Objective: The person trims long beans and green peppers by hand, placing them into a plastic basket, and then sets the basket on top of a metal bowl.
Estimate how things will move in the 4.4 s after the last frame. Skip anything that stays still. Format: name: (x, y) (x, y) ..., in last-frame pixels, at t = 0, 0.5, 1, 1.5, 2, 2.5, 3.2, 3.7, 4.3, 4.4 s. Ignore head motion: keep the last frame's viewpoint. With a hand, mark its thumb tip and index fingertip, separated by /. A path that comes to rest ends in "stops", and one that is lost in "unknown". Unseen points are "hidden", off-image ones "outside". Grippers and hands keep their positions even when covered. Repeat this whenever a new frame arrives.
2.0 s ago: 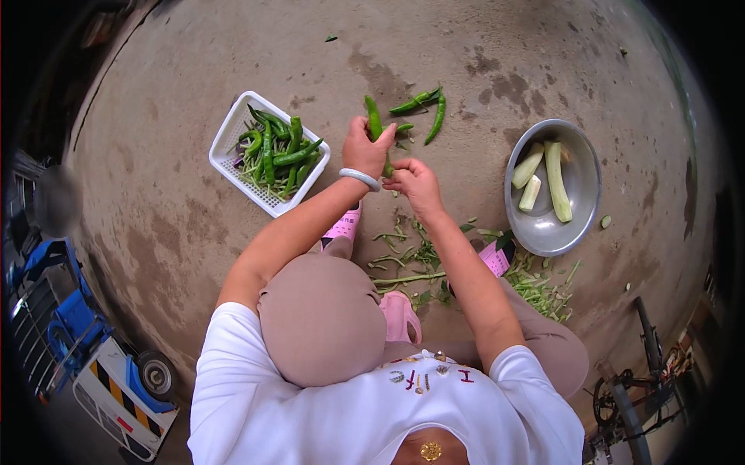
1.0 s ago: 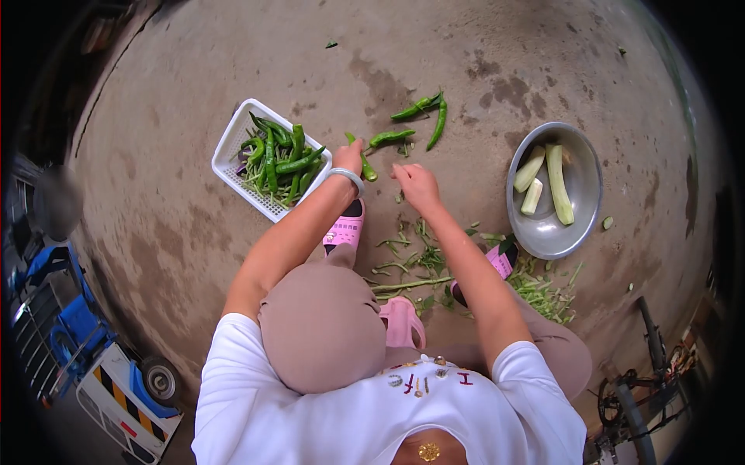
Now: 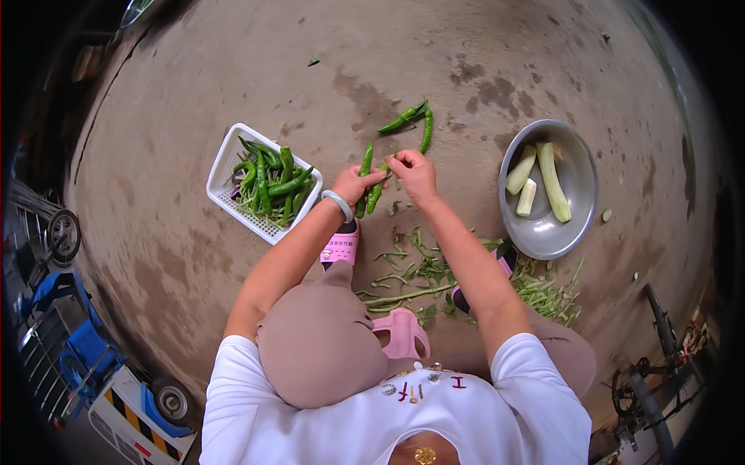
green pepper: (363, 177) (348, 169) (350, 165) (375, 168) (377, 171) (370, 163) (376, 162) (356, 158) (341, 149) (343, 148)
green pepper: (377, 188) (359, 183) (359, 176) (390, 177) (402, 176) (379, 168) (388, 172) (364, 163) (346, 155) (347, 154)
green pepper: (427, 131) (428, 132) (412, 145) (390, 194) (387, 194) (389, 171) (392, 174) (369, 180) (362, 183) (366, 185)
green pepper: (400, 120) (400, 120) (400, 120) (400, 120) (400, 120) (400, 120) (400, 120) (400, 120) (392, 131) (377, 151)
left hand: (383, 172)/(381, 172) (368, 170)/(361, 170) (373, 167)/(365, 166) (393, 177)/(392, 173) (395, 178)/(393, 179) (388, 178)/(383, 168) (393, 179)/(393, 170) (374, 168)/(376, 166) (366, 157)/(359, 156) (370, 155)/(360, 153)
right hand: (388, 160)/(390, 163) (411, 170)/(416, 165) (402, 161)/(406, 166) (411, 161)/(407, 170) (409, 164)/(415, 168) (405, 169)/(402, 163) (418, 169)/(411, 166) (406, 168)/(404, 161) (395, 144)/(399, 136) (383, 162)/(384, 155)

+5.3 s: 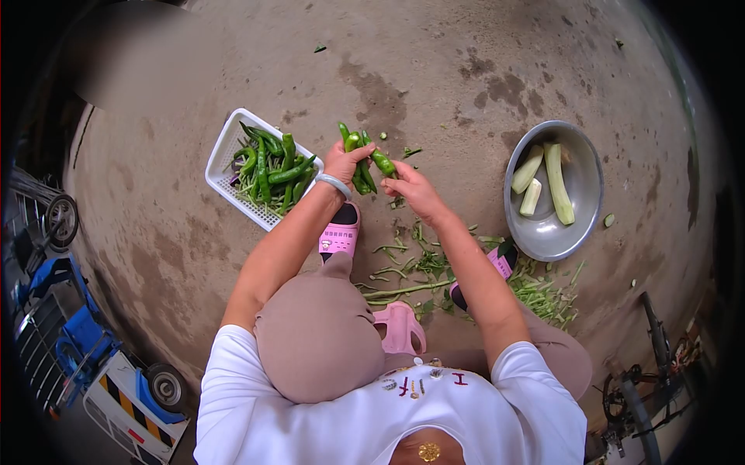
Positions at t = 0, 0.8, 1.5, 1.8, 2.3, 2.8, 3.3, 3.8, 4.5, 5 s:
left hand: (372, 145)/(366, 143) (373, 146)/(371, 149) (379, 145)/(376, 143) (367, 144)/(356, 148) (380, 140)/(376, 148) (372, 131)/(374, 142) (357, 135)/(358, 144) (371, 139)/(359, 141) (229, 148)/(227, 147) (267, 215)/(270, 215)
right hand: (389, 177)/(381, 168) (406, 152)/(400, 171) (401, 157)/(399, 191) (422, 158)/(397, 179) (407, 159)/(402, 174) (410, 153)/(408, 171) (404, 177)/(406, 180) (399, 162)/(396, 155) (405, 217)/(400, 212) (428, 256)/(427, 256)

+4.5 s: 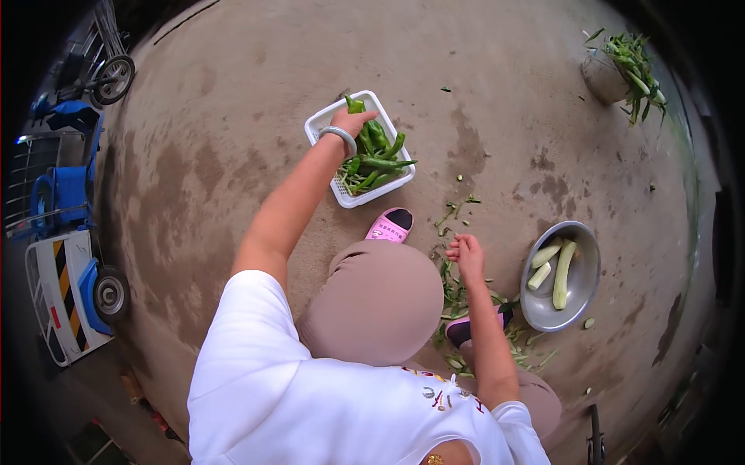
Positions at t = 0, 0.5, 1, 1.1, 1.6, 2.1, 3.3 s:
white plastic basket: (361, 149) (361, 148) (361, 145) (358, 143) (440, 94) (514, 153) (549, 203)
left hand: (374, 112)/(366, 110) (341, 185)/(341, 187) (341, 183)/(340, 179) (336, 179)/(336, 176) (377, 136)/(375, 131) (468, 199)/(466, 193) (516, 241)/(515, 227)
right hand: (459, 240)/(455, 235) (464, 277)/(460, 278) (456, 300)/(460, 299) (474, 295)/(470, 295) (591, 391)/(586, 382) (523, 387)/(522, 386) (542, 317)/(534, 312)

